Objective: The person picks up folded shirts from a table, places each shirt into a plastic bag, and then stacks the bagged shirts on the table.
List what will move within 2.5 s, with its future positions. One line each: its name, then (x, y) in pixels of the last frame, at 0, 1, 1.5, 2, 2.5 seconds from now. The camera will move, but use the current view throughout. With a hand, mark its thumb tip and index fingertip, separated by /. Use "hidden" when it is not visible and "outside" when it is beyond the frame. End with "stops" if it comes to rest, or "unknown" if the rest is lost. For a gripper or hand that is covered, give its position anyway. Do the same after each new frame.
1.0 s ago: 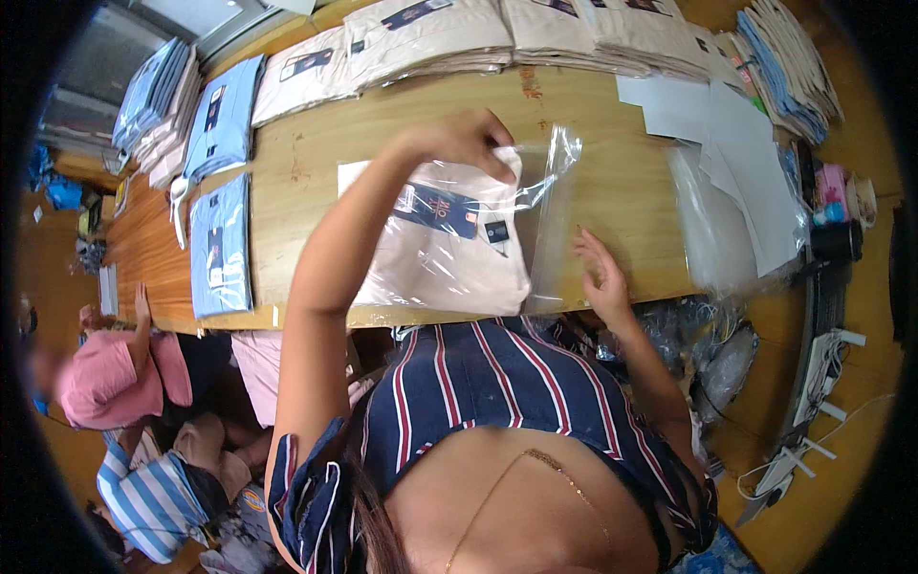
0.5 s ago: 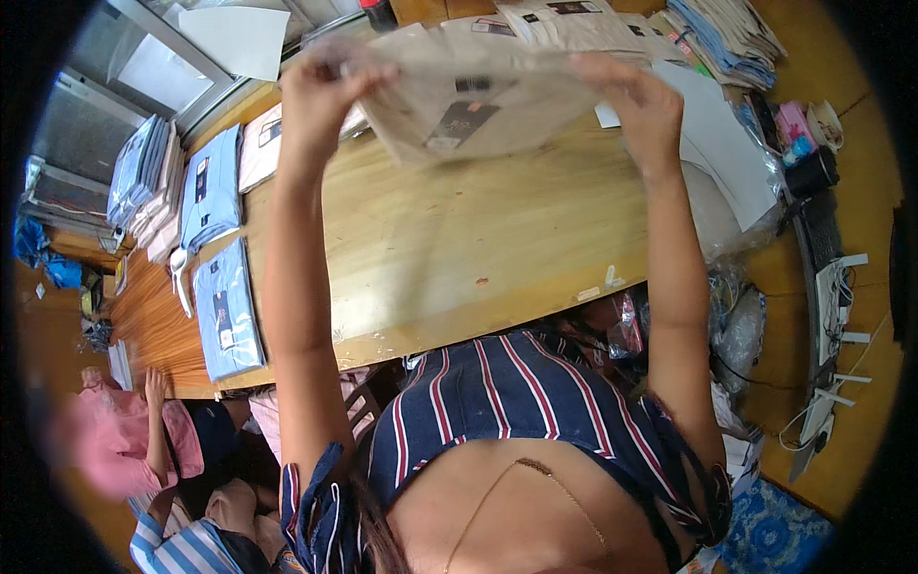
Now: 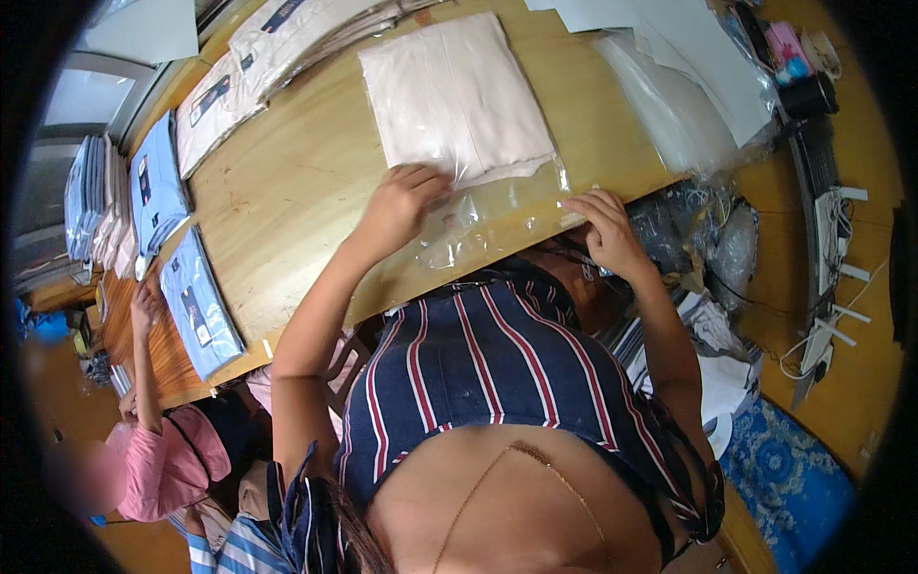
left hand: (427, 214)/(448, 197) (540, 223)/(563, 194) (540, 226)/(564, 207) (542, 222)/(566, 203) (544, 220)/(569, 203)
right hand: (592, 221)/(571, 200) (569, 220)/(568, 210) (574, 239)/(569, 227) (555, 243)/(560, 222) (542, 258)/(543, 244)

